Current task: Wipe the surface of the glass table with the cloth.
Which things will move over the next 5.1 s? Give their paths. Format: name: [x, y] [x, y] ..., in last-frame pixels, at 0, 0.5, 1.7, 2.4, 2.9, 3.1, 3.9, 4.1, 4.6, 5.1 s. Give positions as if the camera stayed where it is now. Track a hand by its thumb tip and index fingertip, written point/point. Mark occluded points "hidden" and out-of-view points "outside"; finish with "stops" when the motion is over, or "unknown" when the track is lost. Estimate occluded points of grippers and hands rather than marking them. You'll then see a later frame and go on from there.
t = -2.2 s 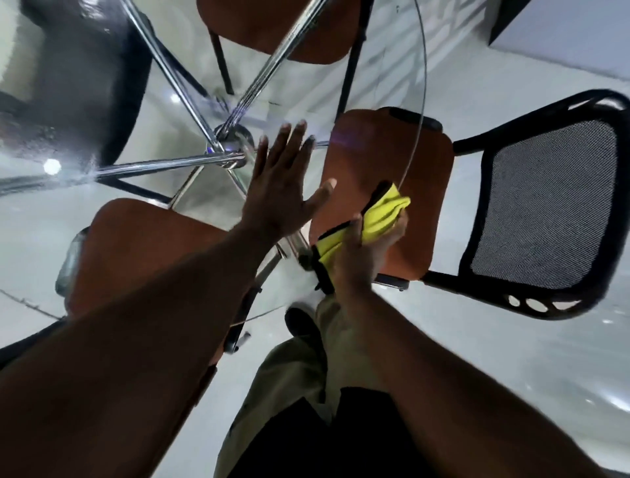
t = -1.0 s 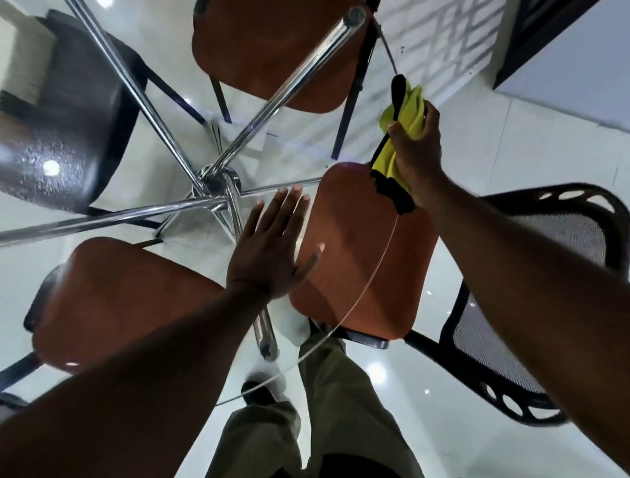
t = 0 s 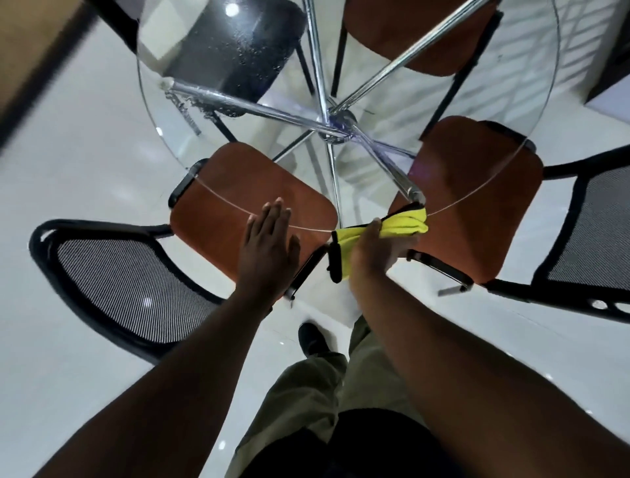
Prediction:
yellow cloth with black trim: [376, 232] [274, 218] [187, 148] [177, 128] [212, 171] [184, 163] outside outside outside outside
left hand: [288, 240]/[282, 215] [213, 248]/[215, 238] [161, 217]/[184, 222] [217, 174]/[205, 186] [230, 188]/[209, 189] [228, 182]/[206, 193] outside outside outside outside
right hand: [374, 220]/[404, 237] [259, 223]/[279, 179] [144, 163]/[165, 149] [132, 133]/[153, 124] [170, 189]/[189, 174] [132, 161]/[162, 160] outside outside outside outside

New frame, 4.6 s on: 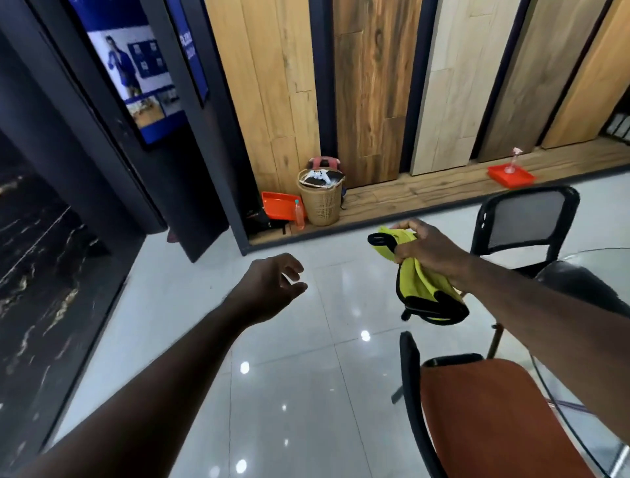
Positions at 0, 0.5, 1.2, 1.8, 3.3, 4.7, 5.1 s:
yellow cloth with black trim: [418, 277] [405, 205] [471, 216] [520, 278] [572, 339] [589, 378] [572, 383]
left hand: [304, 279]/[300, 269] [319, 203]/[317, 198] [431, 173]/[431, 169] [511, 217]/[513, 211] [603, 307]/[615, 314] [579, 336]/[606, 352] [562, 341]/[602, 359]
right hand: [394, 255]/[389, 234] [385, 193]/[386, 174] [470, 202]/[484, 189] [527, 262]/[556, 266] [563, 322]/[595, 333] [568, 361]/[604, 374] [568, 367]/[599, 394]

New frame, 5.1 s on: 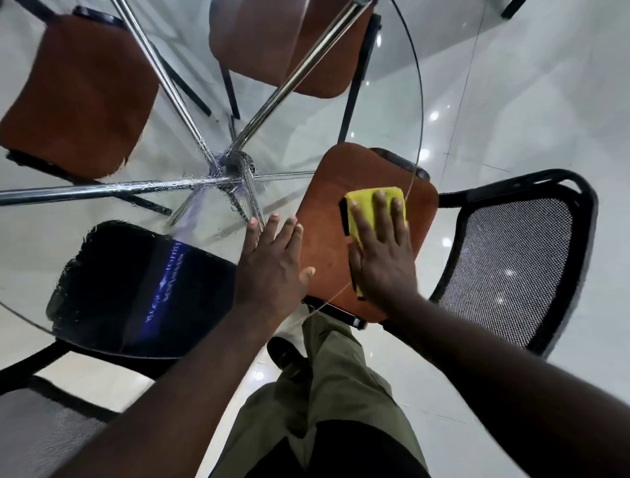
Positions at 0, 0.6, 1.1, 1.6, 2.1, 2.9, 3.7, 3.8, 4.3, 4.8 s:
yellow cloth with black trim: [374, 227] [315, 209] [228, 165] [144, 139] [173, 170] [225, 256] [216, 329] [241, 324] [343, 281] [304, 282]
left hand: [312, 265]/[295, 223] [248, 270]/[236, 249] [218, 251]/[193, 230] [176, 241]/[137, 227] [146, 247]/[111, 233] [170, 330]/[147, 306] [169, 371]/[151, 344] [175, 370]/[155, 343] [238, 364]/[222, 332] [237, 344]/[228, 328]
right hand: [351, 240]/[358, 203] [304, 217]/[284, 185] [226, 180]/[202, 149] [137, 147]/[111, 123] [174, 192]/[145, 174] [224, 260]/[196, 244] [215, 338]/[194, 309] [218, 338]/[212, 302] [318, 290]/[325, 257] [299, 305]/[279, 274]

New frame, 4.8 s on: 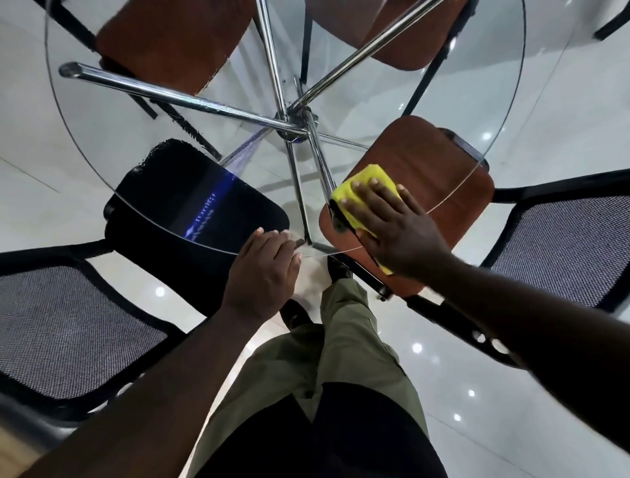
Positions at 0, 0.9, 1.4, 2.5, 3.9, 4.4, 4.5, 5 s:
yellow cloth with black trim: [370, 209] [409, 110] [284, 75] [150, 137] [266, 166] [209, 182] [201, 135] [150, 136]
left hand: [294, 252]/[287, 237] [324, 177]/[303, 143] [239, 202]/[204, 183] [153, 243]/[117, 233] [217, 251]/[181, 232] [219, 250]/[188, 233] [217, 250]/[188, 234] [122, 197]/[112, 190]
right hand: [359, 230]/[348, 197] [405, 108]/[406, 73] [262, 89]/[253, 52] [146, 168]/[118, 142] [257, 202]/[231, 172] [223, 191]/[186, 185] [203, 140]/[183, 112] [150, 153]/[123, 128]

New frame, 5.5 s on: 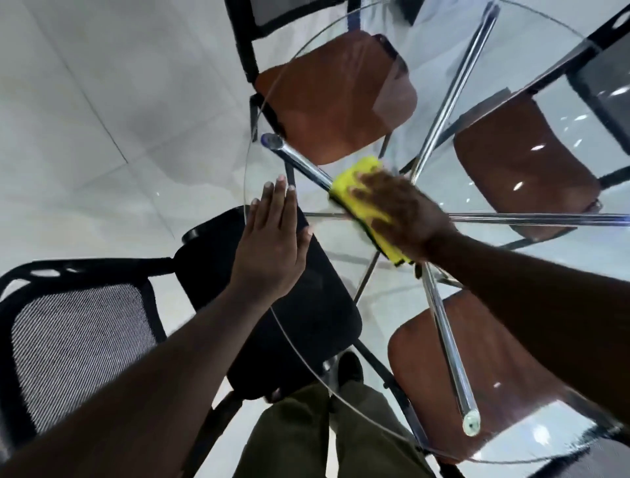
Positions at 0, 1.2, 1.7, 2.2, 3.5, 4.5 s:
yellow cloth with black trim: [367, 204] [345, 47] [330, 96] [332, 327] outside [575, 91]
left hand: [306, 224]/[286, 186] [333, 221]/[311, 180] [337, 219]/[312, 184] [337, 280]/[322, 245] [547, 278]/[553, 232] [511, 128]/[498, 86]
right hand: [379, 201]/[373, 167] [350, 53]/[345, 24] [324, 106]/[317, 78] [342, 340]/[321, 309] outside [567, 93]/[579, 65]

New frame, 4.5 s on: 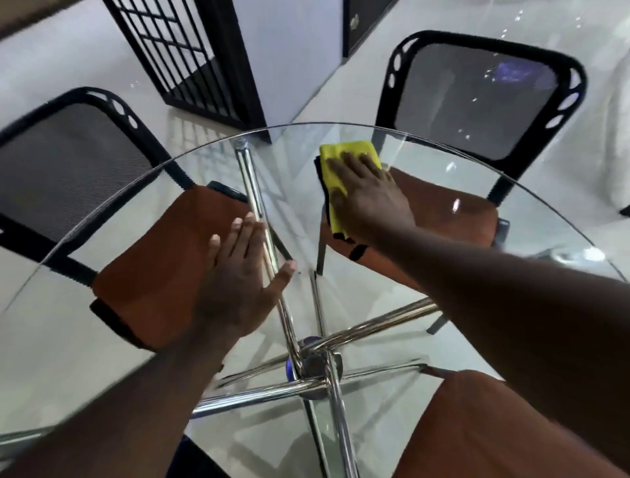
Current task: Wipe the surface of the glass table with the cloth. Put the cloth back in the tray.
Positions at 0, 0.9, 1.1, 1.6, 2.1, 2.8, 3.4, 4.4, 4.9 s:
yellow cloth with black trim: [348, 181] [331, 164] [436, 204] [429, 465] outside outside outside outside hidden
left hand: [290, 261]/[259, 220] [290, 265]/[260, 227] [291, 268]/[261, 229] outside/[259, 407] outside outside outside unknown
right hand: [337, 189]/[335, 157] [335, 176]/[334, 146] [422, 216]/[431, 181] outside/[418, 412] outside outside outside outside unknown

